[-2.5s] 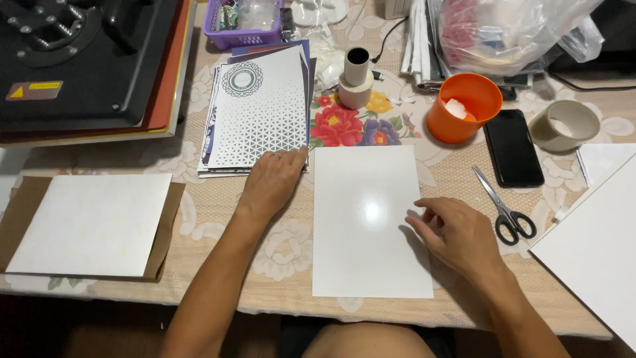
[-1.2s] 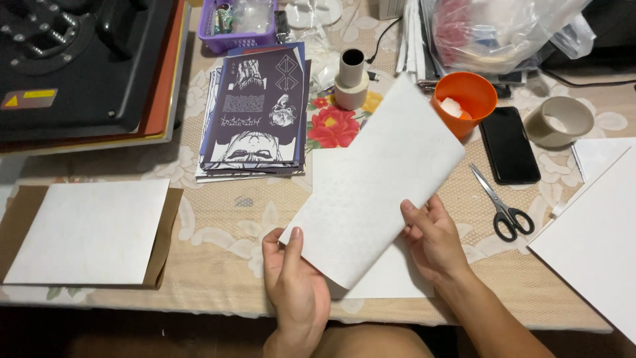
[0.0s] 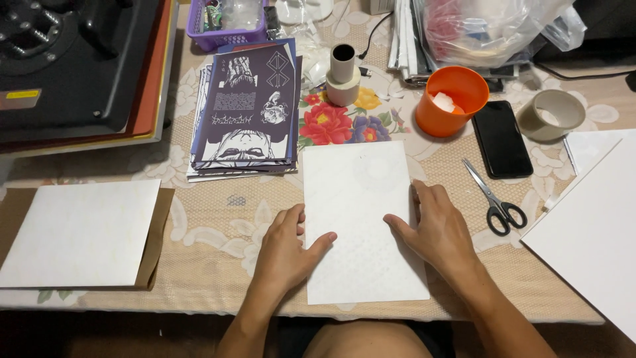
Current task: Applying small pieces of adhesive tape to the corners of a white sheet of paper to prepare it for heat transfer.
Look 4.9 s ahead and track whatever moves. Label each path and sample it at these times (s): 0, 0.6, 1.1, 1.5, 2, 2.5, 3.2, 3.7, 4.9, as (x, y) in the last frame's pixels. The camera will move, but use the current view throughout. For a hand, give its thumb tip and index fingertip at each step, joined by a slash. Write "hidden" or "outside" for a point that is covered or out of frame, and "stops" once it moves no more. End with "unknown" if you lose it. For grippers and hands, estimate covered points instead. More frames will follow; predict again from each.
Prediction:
white transfer sheet with geometric print: (362, 221) (364, 218) (364, 211) (377, 205) (393, 186) (384, 168) (367, 189) (371, 206) (352, 210)
left hand: (332, 238)/(300, 210) (349, 181)/(331, 149) (337, 160)/(326, 136) (337, 153)/(341, 111) (343, 185)/(344, 166) (339, 165)/(337, 150) (326, 140)/(325, 128) (326, 139)/(317, 120) (331, 153)/(310, 131)
right hand: (390, 216)/(419, 184) (372, 256)/(389, 206) (351, 297)/(355, 246) (407, 212)/(422, 193) (429, 198)/(456, 179) (420, 196)/(448, 163) (408, 139)/(417, 121) (407, 150)/(413, 140) (452, 94)/(453, 95)

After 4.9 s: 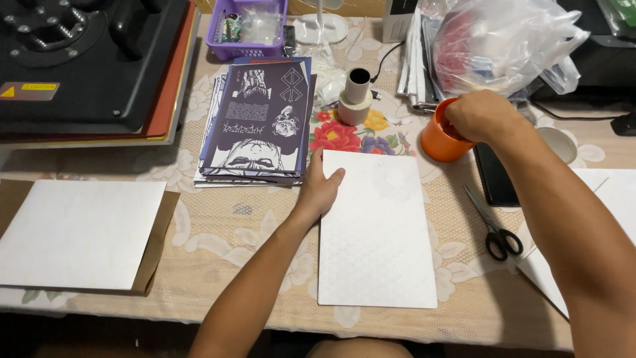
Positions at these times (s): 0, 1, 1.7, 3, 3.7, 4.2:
white transfer sheet with geometric print: (376, 228) (403, 239) (403, 239) (403, 239) (403, 239) (412, 233)
small white tape strip: hidden (449, 127) (439, 144) (432, 181) (411, 206) (399, 219)
left hand: (343, 171)/(322, 147) (346, 175)/(320, 152) (448, 163)/(436, 157) (427, 174)/(432, 173) (397, 121)/(392, 122) (347, 186)/(338, 156)
right hand: (458, 124)/(458, 124) (467, 124)/(461, 115) (436, 141)/(449, 150) (420, 192)/(438, 178) (417, 203)/(416, 201) (407, 209)/(408, 210)

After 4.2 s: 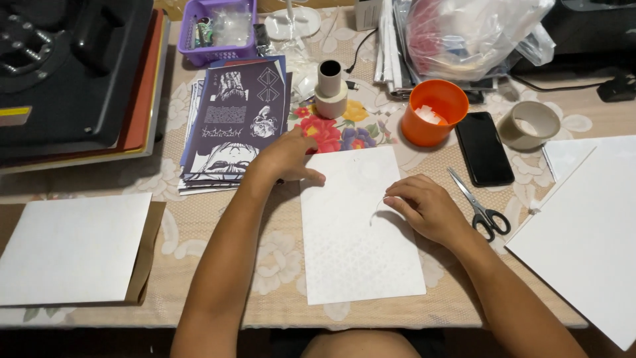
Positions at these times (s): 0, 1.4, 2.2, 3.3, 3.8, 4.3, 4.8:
white transfer sheet with geometric print: (360, 225) (366, 226) (355, 234) (376, 248) (375, 248) (365, 243) (367, 242)
small white tape strip: (378, 209) (436, 235) (432, 215) (380, 140) (382, 148) (383, 155) (384, 160)
left hand: (325, 181)/(315, 151) (321, 206)/(330, 191) (319, 161)/(336, 141) (349, 176)/(361, 157) (347, 176)/(360, 155) (348, 183)/(360, 165) (346, 192)/(359, 171)
right hand: (384, 198)/(387, 199) (450, 228)/(448, 204) (441, 208)/(429, 195) (390, 136)/(372, 120) (397, 148)/(364, 122) (390, 172)/(365, 125) (392, 178)/(374, 136)

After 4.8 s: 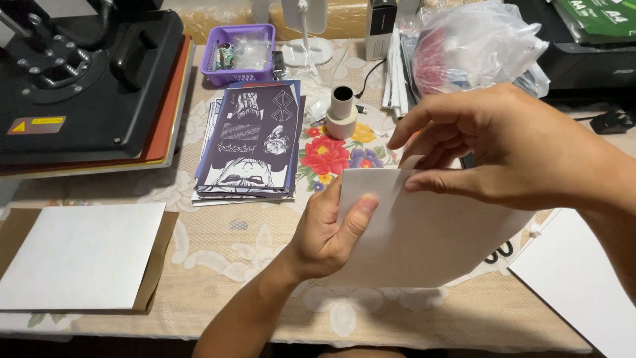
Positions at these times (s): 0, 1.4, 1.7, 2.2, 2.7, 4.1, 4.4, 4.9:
white transfer sheet with geometric print: (417, 229) (415, 248) (410, 236) (402, 233) (400, 232) (364, 251) stops
small white tape strip: (405, 173) (383, 152) (378, 151) (374, 155) (374, 151) hidden hidden hidden
left hand: (368, 202)/(379, 184) (358, 173)/(372, 148) (357, 168)/(368, 150) (354, 170)/(364, 154) (349, 167)/(364, 164) (327, 190)/(314, 168) (326, 191)/(314, 171) (327, 193)/(315, 179)
right hand: (412, 190)/(396, 152) (409, 175)/(384, 147) (401, 142)/(392, 108) (371, 158)/(361, 132) (376, 149)/(358, 134) (442, 128)/(440, 119) (439, 132)/(435, 120) (444, 126)/(440, 117)

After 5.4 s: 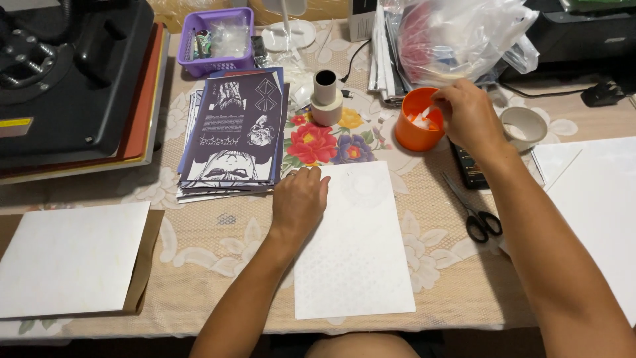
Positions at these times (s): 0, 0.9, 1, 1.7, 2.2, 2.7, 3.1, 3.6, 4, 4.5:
small white tape strip: (425, 113) (369, 179) (371, 180) (372, 183) (372, 183) (373, 182) (374, 185) (378, 184) (408, 164) (390, 169)
left hand: (325, 180)/(316, 177) (362, 177)/(353, 162) (366, 181)/(358, 170) (367, 184)/(372, 175) (366, 187)/(361, 172) (367, 185)/(360, 171) (369, 187)/(360, 173) (372, 191)/(369, 184) (360, 152)/(356, 147) (359, 106)/(353, 96)
right hand: (439, 102)/(437, 98) (372, 179)/(371, 166) (372, 185)/(371, 171) (376, 187)/(373, 178) (377, 184)/(378, 177) (374, 188)/(379, 178) (375, 191)/(378, 185) (382, 181)/(381, 174) (421, 156)/(416, 153) (400, 163)/(395, 168)

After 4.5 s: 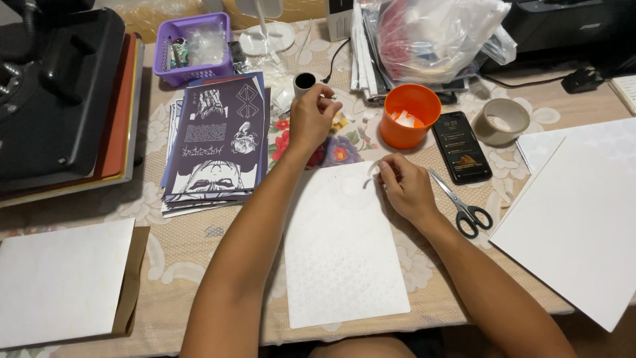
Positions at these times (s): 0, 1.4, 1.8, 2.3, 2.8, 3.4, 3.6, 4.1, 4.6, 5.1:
small white tape strip: (374, 169) (374, 173) (377, 173) (382, 162) (380, 131) (365, 146) (366, 147) (364, 149) (365, 149) (362, 154)
left hand: (340, 107)/(333, 97) (325, 210)/(314, 169) (326, 210)/(316, 167) (337, 180)/(336, 161) (336, 177)/(337, 158) (339, 176)/(339, 157) (338, 176)/(340, 157) stops
right hand: (383, 162)/(379, 167) (388, 159)/(376, 165) (391, 156)/(377, 165) (398, 149)/(377, 155) (386, 122)/(383, 118) (372, 141)/(367, 143) (373, 143)/(368, 144) (370, 146)/(366, 149) (373, 144)/(367, 155) (370, 148)/(364, 157)

